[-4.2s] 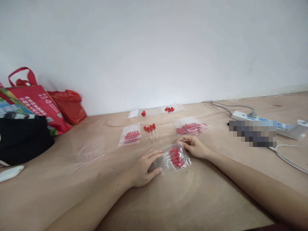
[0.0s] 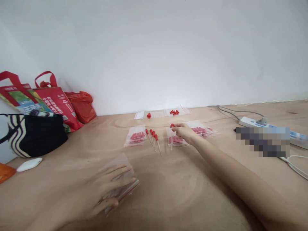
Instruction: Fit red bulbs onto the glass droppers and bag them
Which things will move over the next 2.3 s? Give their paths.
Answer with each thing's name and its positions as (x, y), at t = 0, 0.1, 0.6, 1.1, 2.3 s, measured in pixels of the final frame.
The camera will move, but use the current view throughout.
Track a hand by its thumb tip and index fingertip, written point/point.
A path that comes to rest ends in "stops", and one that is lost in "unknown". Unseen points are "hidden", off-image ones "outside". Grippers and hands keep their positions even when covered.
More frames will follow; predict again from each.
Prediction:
empty clear zip bag: (118, 180) (117, 181) (158, 181) hidden hidden
glass dropper with red bulb: (172, 135) (177, 136) (198, 149) (195, 153) (193, 153)
left hand: (120, 200)/(129, 179) (123, 206)/(136, 184) (186, 206)/(182, 163) unknown
right hand: (170, 129)/(169, 130) (178, 130)/(177, 130) (198, 140)/(197, 137) (197, 144)/(196, 141) (196, 145)/(196, 141)

